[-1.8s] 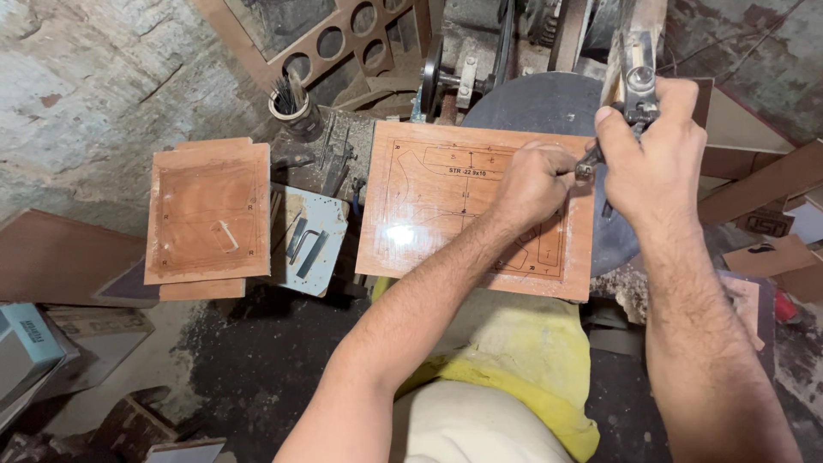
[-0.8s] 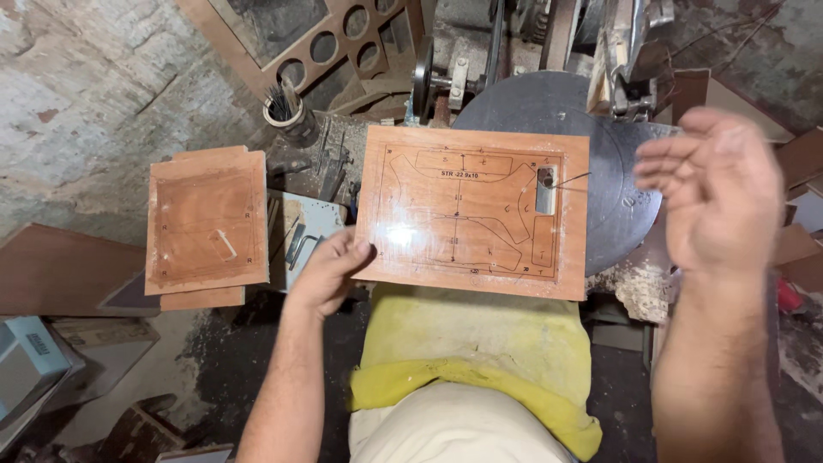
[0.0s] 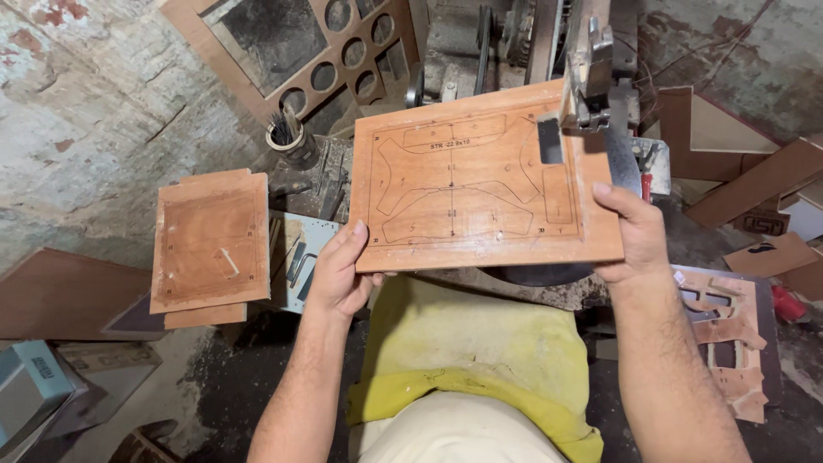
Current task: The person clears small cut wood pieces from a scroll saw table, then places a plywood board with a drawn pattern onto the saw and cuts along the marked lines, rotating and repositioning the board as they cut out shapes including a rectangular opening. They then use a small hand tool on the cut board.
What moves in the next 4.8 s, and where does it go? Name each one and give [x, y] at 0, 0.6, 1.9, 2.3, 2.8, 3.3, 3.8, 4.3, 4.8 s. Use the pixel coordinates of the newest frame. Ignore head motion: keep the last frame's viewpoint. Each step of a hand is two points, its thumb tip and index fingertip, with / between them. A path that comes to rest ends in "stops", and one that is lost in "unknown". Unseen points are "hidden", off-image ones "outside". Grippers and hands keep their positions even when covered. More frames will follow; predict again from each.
plywood board with drawn pattern and rectangular opening: [481, 183] [470, 166] [460, 179] [458, 177] [458, 177] [458, 177] [458, 177] [462, 167] [463, 167]
scroll saw upper arm with blade clamp and lever: [589, 87] [589, 87] [589, 87] [589, 87] [593, 115] [589, 114] [563, 112] stops
left hand: [359, 223]/[383, 218] [353, 209]/[375, 208] [368, 207]/[383, 209] [436, 186]/[404, 152] [558, 181]/[549, 136] [560, 172]/[555, 149] [558, 190]/[553, 157] [522, 257]/[511, 190] [522, 258]/[511, 190]
right hand: [600, 188]/[571, 169] [588, 202]/[565, 181] [562, 208]/[577, 190] [633, 86]/[632, 77] [589, 184]/[589, 175] [567, 193]/[578, 183] [602, 80]/[613, 92] [694, 105]/[678, 128] [648, 203]/[648, 200]

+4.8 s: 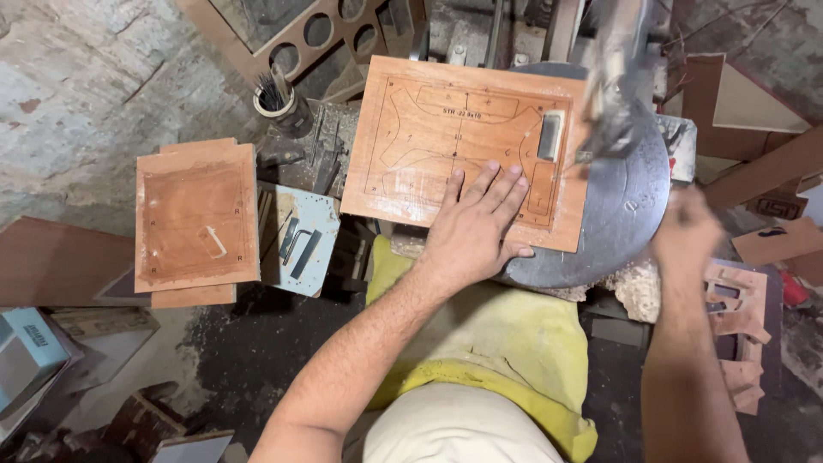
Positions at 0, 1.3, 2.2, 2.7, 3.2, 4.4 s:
plywood board with drawn pattern and rectangular opening: [468, 150] [473, 149] [474, 141] [470, 144] [468, 141] [475, 129]
left hand: [528, 255]/[521, 179] [375, 167]/[376, 162] [378, 163]/[374, 155] [378, 168]/[376, 167] [378, 165]/[378, 161] [380, 150]/[376, 144]
right hand: [669, 193]/[669, 189] [551, 256]/[588, 183] [554, 251]/[589, 178] [557, 248]/[583, 185] [556, 242]/[583, 183] [557, 229]/[583, 177]

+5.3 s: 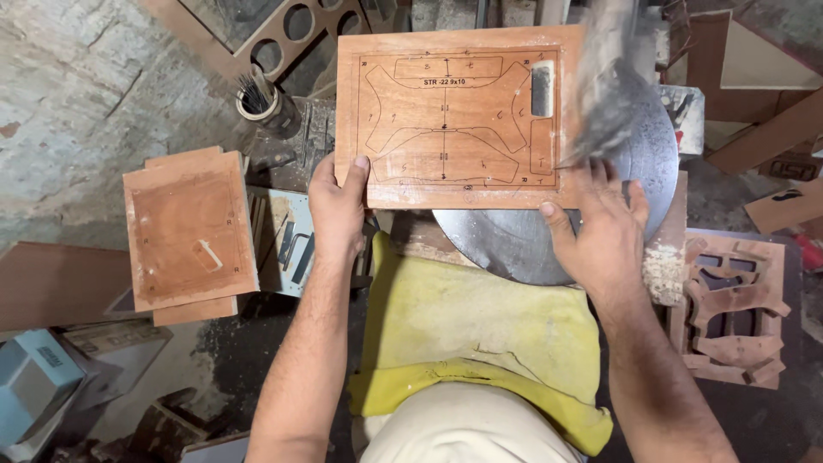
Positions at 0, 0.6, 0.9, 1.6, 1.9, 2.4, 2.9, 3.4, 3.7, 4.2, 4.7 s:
plywood board with drawn pattern and rectangular opening: [460, 121] [458, 122] [453, 144] [453, 208] [465, 235] [490, 257] [496, 256] [498, 252] [499, 248] [503, 246] [517, 249]
left hand: [361, 158]/[362, 151] [352, 148]/[304, 111] [394, 110]/[377, 57] [376, 209]/[363, 168] [391, 251]/[390, 216] [421, 294]/[417, 267] [430, 298]/[425, 276] [434, 295]/[428, 271] [436, 292]/[428, 267] [442, 296]/[438, 277] [461, 309]/[462, 294]
right hand: [546, 208]/[580, 157] [548, 202]/[574, 164] [555, 205]/[571, 169] [570, 194]/[561, 169] [574, 187]/[571, 173] [581, 179]/[572, 139] [579, 172]/[566, 140] [584, 163]/[568, 122] [585, 165]/[570, 124] [582, 167]/[576, 148] [575, 162]/[562, 130]

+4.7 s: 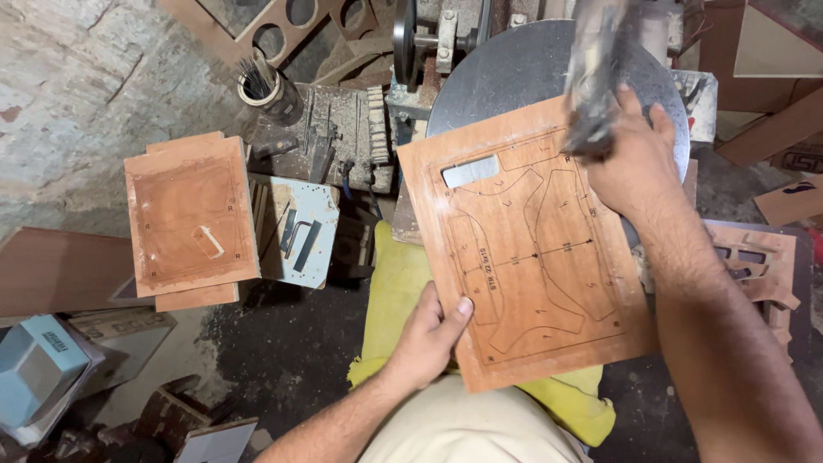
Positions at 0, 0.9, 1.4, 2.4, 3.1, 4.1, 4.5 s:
plywood board with drawn pattern and rectangular opening: [525, 239] [583, 248] [630, 238] [644, 217] [646, 210] [647, 200] [650, 196]
left hand: [467, 300]/[468, 285] [524, 339]/[515, 334] [541, 156]/[542, 104] [535, 158]/[524, 106] [537, 151]/[522, 100] [537, 142]/[522, 90] [538, 137]/[521, 86]
right hand: [587, 149]/[574, 116] [574, 134]/[579, 106] [558, 123]/[571, 82] [747, 246]/[751, 240] [753, 232]/[762, 186] [755, 220]/[762, 177] [754, 218]/[773, 170]

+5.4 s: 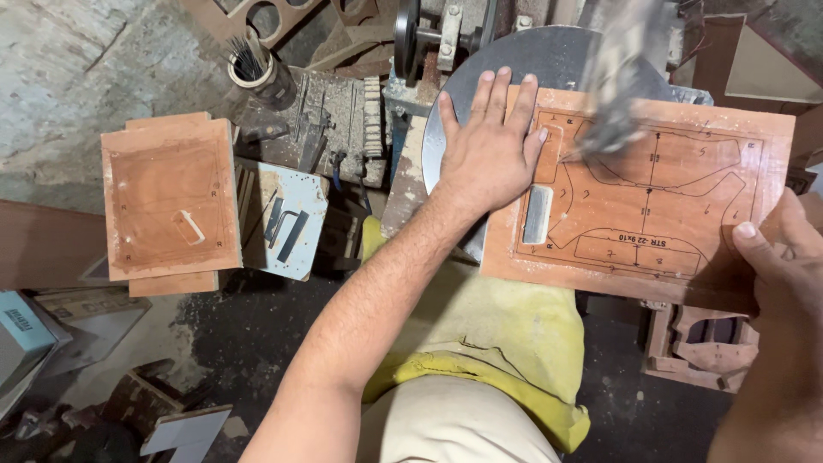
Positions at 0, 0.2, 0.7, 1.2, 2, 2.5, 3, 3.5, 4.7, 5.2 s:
plywood board with drawn pattern and rectangular opening: [638, 197] [638, 194] [639, 187] [641, 180] [639, 178] [654, 163] [655, 134] [653, 116] [604, 87] [591, 77]
right hand: [734, 228]/[746, 183] [739, 228]/[746, 184] [743, 218]/[748, 180] [742, 209]/[770, 176] [547, 270]/[602, 217] [583, 271]/[626, 208] [619, 259]/[646, 190] [635, 247]/[666, 193] [601, 245]/[649, 184] [605, 241]/[649, 171]

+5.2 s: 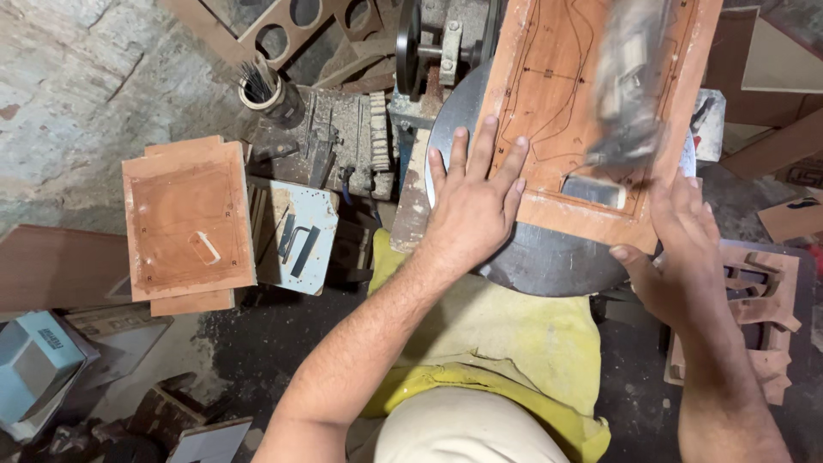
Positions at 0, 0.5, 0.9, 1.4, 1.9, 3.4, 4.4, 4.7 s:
plywood board with drawn pattern and rectangular opening: [594, 87] [587, 83] [585, 79] [574, 77] [558, 78] [462, 150] [463, 163] [463, 160]
left hand: [519, 183]/[523, 141] [519, 181]/[520, 137] [519, 176]/[520, 132] [517, 182]/[515, 133] [513, 196]/[517, 148] [539, 274]/[533, 210] [544, 275]/[542, 214] [540, 274]/[540, 213]
right hand: [617, 251]/[659, 180] [618, 244]/[656, 175] [616, 235]/[656, 178] [554, 251]/[609, 202] [567, 236]/[622, 186] [586, 179]/[606, 132] [593, 176]/[592, 136] [592, 185]/[582, 157]

